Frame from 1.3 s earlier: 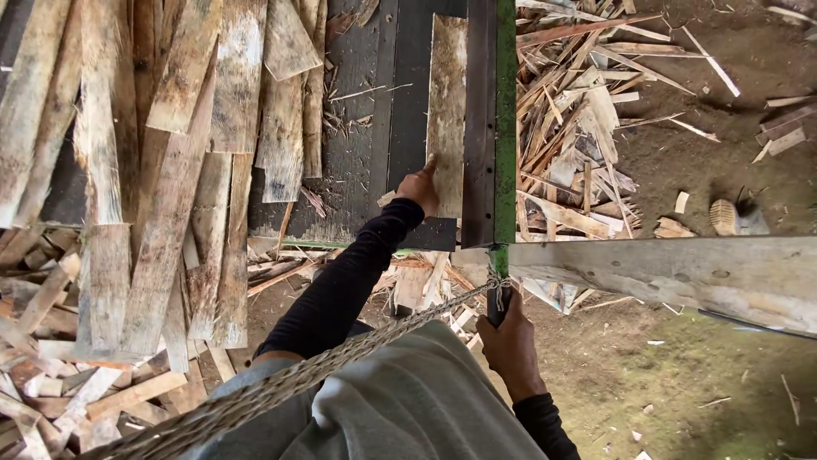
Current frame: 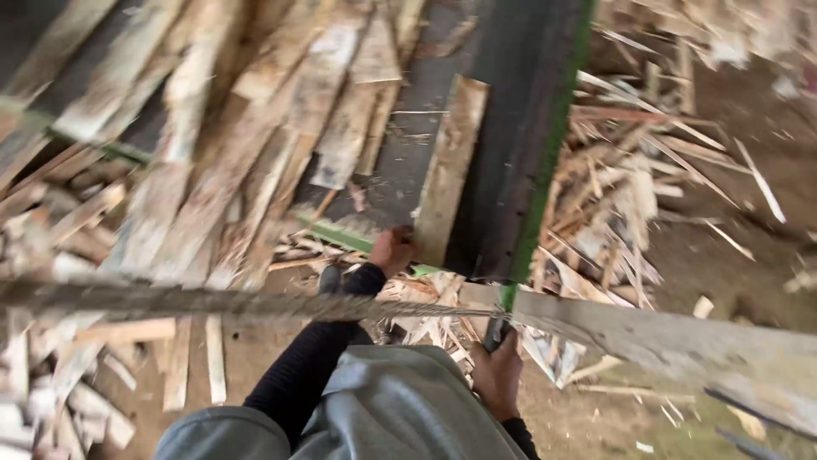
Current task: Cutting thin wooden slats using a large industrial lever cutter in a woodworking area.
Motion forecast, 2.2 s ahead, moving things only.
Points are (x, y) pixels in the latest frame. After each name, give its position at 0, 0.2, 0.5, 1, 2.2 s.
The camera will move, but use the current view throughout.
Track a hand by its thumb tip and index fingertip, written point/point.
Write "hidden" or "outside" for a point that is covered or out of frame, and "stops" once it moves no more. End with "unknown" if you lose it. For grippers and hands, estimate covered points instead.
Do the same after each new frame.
flat pale wooden slat: (451, 170) (425, 162) (139, 187) hidden hidden
green cutter lever with steel blade: (543, 153) (543, 149) (540, 142) (553, 118) (550, 154)
mottled brown wooden slat: (322, 77) (322, 77) (322, 77) (322, 77) (338, 140)
left hand: (418, 245)/(413, 219) (387, 263)/(390, 252) (239, 300)/(237, 290) (228, 245)/(176, 219) (241, 185)/(253, 176)
right hand: (474, 341)/(497, 326) (477, 342)/(497, 333) (500, 337)/(522, 322) (497, 340)/(519, 330) (488, 348)/(513, 342)

